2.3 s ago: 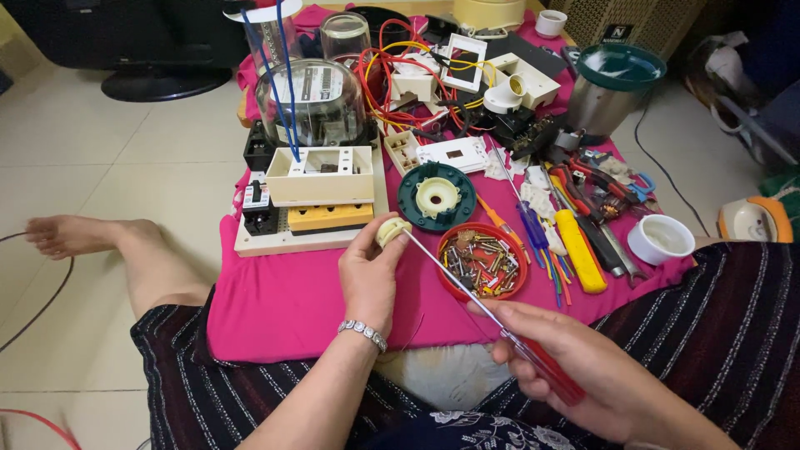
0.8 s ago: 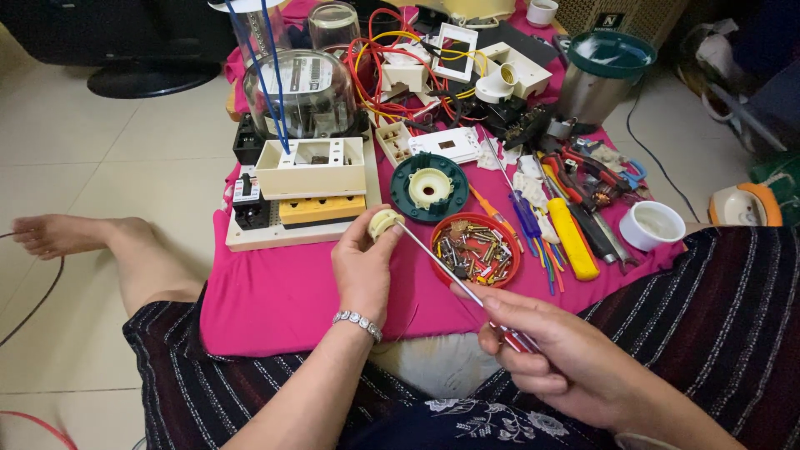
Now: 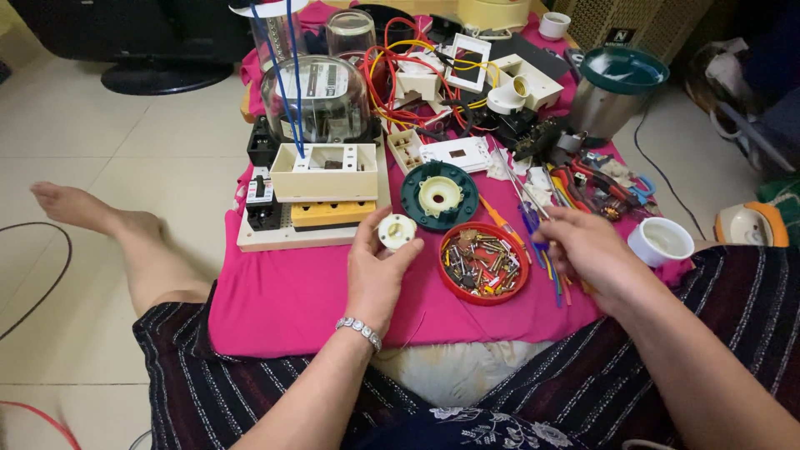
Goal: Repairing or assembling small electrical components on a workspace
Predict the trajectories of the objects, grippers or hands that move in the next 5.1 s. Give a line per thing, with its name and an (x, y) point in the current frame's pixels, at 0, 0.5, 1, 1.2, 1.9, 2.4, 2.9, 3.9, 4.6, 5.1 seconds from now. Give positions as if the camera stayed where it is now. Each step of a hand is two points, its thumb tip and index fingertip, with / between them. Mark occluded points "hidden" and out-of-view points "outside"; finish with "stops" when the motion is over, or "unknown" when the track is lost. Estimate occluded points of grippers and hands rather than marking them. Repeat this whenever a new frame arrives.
long screwdriver with red handle: (540, 210) (521, 204) (531, 208) stops
small cream plastic coupler disc: (396, 231) (406, 236) (413, 239) (412, 235) (435, 240) (438, 238) (438, 238) (432, 237) (433, 237) (442, 242)
left hand: (423, 245)/(388, 207) (425, 240)/(397, 214) (429, 255)/(408, 209) (427, 255)/(402, 208) (448, 262)/(432, 220) (440, 260)/(428, 225) (433, 251)/(424, 233) (413, 233)/(418, 237) (413, 233)/(418, 236) (423, 238)/(425, 229)
right hand: (546, 226)/(549, 215) (523, 228)/(533, 199) (516, 226)/(516, 202) (498, 239)/(487, 225) (450, 255)/(446, 231) (451, 261)/(452, 234) (450, 256)/(451, 233) (450, 249)/(455, 214) (487, 210)/(481, 229) (454, 251)/(451, 219)

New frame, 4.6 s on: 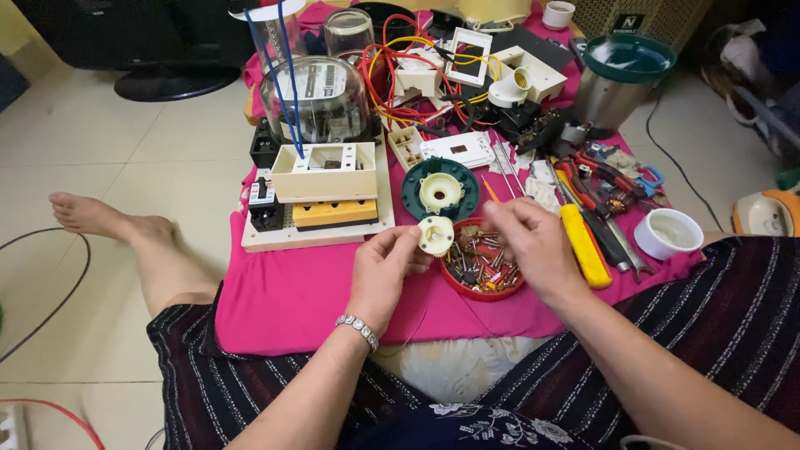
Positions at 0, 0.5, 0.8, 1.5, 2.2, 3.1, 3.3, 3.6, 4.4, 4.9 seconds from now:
small cream plastic coupler disc: (435, 235) (445, 239) (457, 228) (456, 227) (453, 230) (421, 232) (419, 232) (421, 234) (418, 230) (408, 229)
cream plastic cup insert with centre hole: (440, 193) (440, 193) (440, 193) (440, 193) (440, 193) (440, 193) (440, 193) (440, 193) (434, 192) (457, 154)
left hand: (414, 231)/(420, 234) (424, 236)/(427, 227) (441, 251)/(425, 239) (415, 228)/(417, 251) (389, 215)/(413, 273) (410, 235)/(412, 217) (409, 232)/(412, 216) (409, 234)/(414, 217) (407, 235)/(406, 219) (396, 225)/(401, 216)
right hand: (489, 206)/(483, 226) (456, 249)/(454, 216) (470, 232)/(466, 209) (468, 229)/(466, 202) (465, 231)/(464, 204) (463, 248)/(454, 215) (467, 250)/(455, 239) (467, 228)/(471, 266) (455, 181)/(458, 176) (492, 161)/(494, 159)

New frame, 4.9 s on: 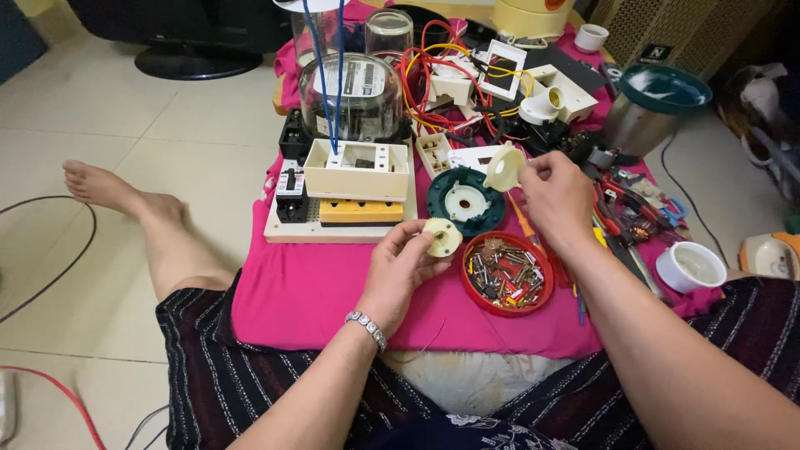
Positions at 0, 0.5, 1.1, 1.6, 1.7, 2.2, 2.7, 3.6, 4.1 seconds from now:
small cream plastic coupler disc: (440, 238) (441, 236) (453, 250) (444, 263) (451, 259) (468, 256) stops
cream plastic cup insert with centre hole: (504, 167) (465, 198) (504, 208) stops
grey motor stator with copper coils: (601, 157) (601, 157) (601, 157) (601, 157) (601, 157) (601, 157) (601, 157) (575, 156) (585, 170)
small metal motor end bracket: hidden hidden (631, 177) (631, 177) (631, 177) (643, 179) (562, 195) (523, 212) (520, 233)
left hand: (427, 232)/(430, 223) (434, 234)/(432, 224) (453, 264)/(453, 242) (448, 281)/(444, 261) (467, 269)/(460, 250) (542, 268)/(555, 241) (552, 229)/(568, 190) (532, 203)/(539, 195) (538, 212)/(540, 207)
right hand: (527, 176)/(528, 175) (495, 190)/(498, 188) (556, 202)/(555, 202) (561, 207)/(557, 207) (582, 204)/(578, 201) (651, 201)/(653, 189) (563, 212)/(561, 194) (571, 179)/(571, 150) (579, 184)/(594, 171)

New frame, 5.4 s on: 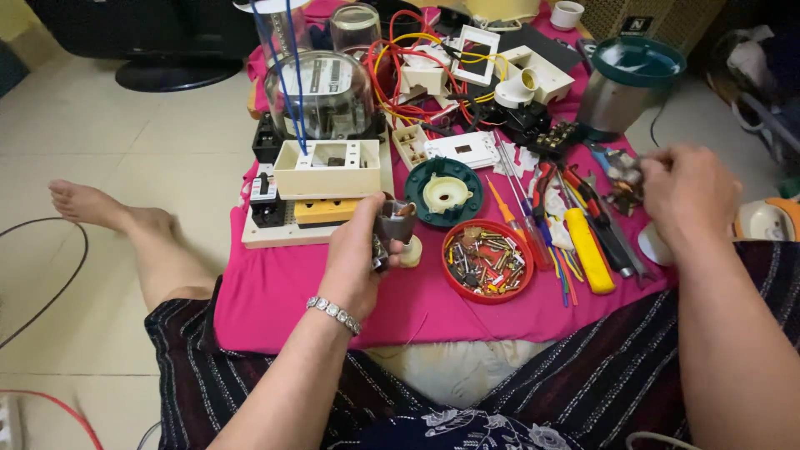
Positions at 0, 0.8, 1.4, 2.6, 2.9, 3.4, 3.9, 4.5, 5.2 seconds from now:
grey motor stator with copper coils: (396, 221) (465, 257) (489, 243) (417, 235) (440, 240) (451, 225) (463, 219) (449, 235) (452, 232)
small metal motor end bracket: (379, 256) (440, 298) (460, 286) (389, 262) (391, 266) (377, 239) (413, 221) (414, 217) (419, 214)
copper-wound motor rotor with metal bracket: (624, 191) (547, 176) (546, 178) (422, 248) (419, 261) stops
left hand: (373, 196)/(396, 210) (455, 241)/(454, 271) (484, 238)/(480, 249) (428, 232)/(423, 203) (398, 196)/(406, 212) (394, 255)/(391, 215) (417, 221)/(411, 193) (407, 215)/(405, 194) (413, 221)/(400, 188)
right hand: (653, 165)/(653, 167) (567, 169)/(560, 171) (562, 171)/(562, 171) (430, 229)/(427, 212) (450, 240)/(442, 211) (471, 218)/(457, 193) (506, 177)/(451, 187) (463, 235)/(444, 194) (452, 249)/(454, 194)

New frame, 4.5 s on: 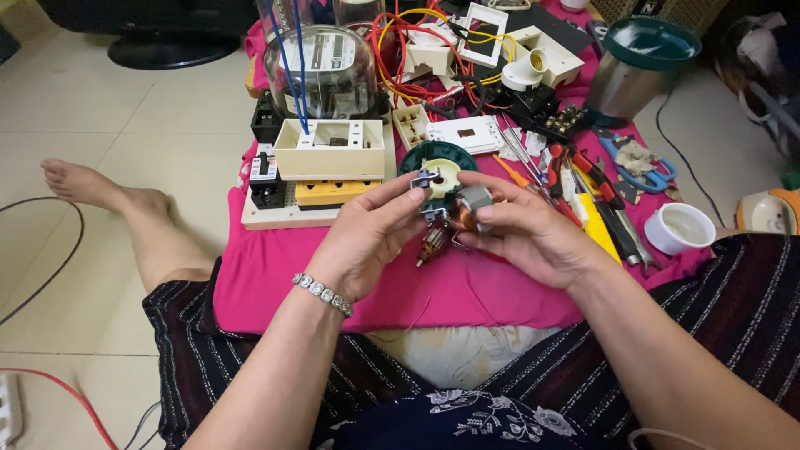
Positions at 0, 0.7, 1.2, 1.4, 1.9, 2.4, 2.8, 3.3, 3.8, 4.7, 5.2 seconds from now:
grey motor stator with copper coils: (472, 207) (474, 205) (476, 203) (477, 198) (458, 203) (382, 198) (384, 198) (390, 198) (392, 199) (451, 226) (446, 231)
small metal motor end bracket: (430, 195) (435, 191) (454, 199) (456, 195) (436, 211) (388, 223) (393, 223) (394, 224) (393, 225) hidden hidden
copper-wound motor rotor with metal bracket: (435, 240) (435, 240) (435, 240) (435, 240) (435, 240) (435, 240) (433, 238) (424, 255) (473, 195) (491, 193) (487, 191)
left hand: (422, 192)/(420, 173) (428, 199)/(415, 166) (450, 215)/(438, 179) (458, 211)/(444, 179) (443, 187)/(438, 198) (377, 165)/(380, 190) (375, 171)/(382, 194) (380, 166)/(389, 192) (381, 166)/(390, 191) (456, 210)/(435, 221) (443, 213)/(432, 217)
right hand: (479, 216)/(459, 174) (466, 230)/(470, 175) (467, 229)/(465, 171) (467, 222)/(469, 170) (436, 228)/(451, 183) (459, 211)/(461, 197) (448, 219)/(450, 214) (440, 242)/(449, 235) (490, 181)/(483, 180) (518, 173)/(511, 175) (511, 169)/(505, 160)

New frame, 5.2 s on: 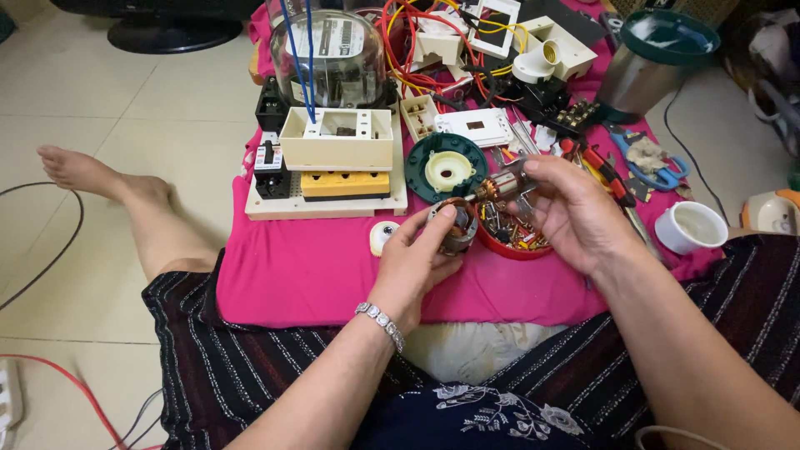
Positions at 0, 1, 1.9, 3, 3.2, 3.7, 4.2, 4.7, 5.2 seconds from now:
copper-wound motor rotor with metal bracket: (502, 185) (494, 187) (497, 186) (454, 202) (454, 202) (448, 205) (453, 205) (456, 207) (454, 214)
left hand: (454, 207)/(440, 211) (458, 212)/(439, 213) (455, 211)/(440, 211) (446, 211)/(434, 211) (442, 214)/(430, 211) (443, 215)/(436, 208) (456, 227)/(441, 206) (462, 228)/(430, 211) (461, 232)/(441, 209)
right hand: (525, 162)/(518, 153) (521, 165)/(517, 153) (520, 166)/(518, 149) (455, 221)/(457, 191) (455, 224)/(455, 190) (450, 236)/(442, 191) (467, 223)/(460, 186) (474, 232)/(468, 195) (482, 238)/(468, 202)

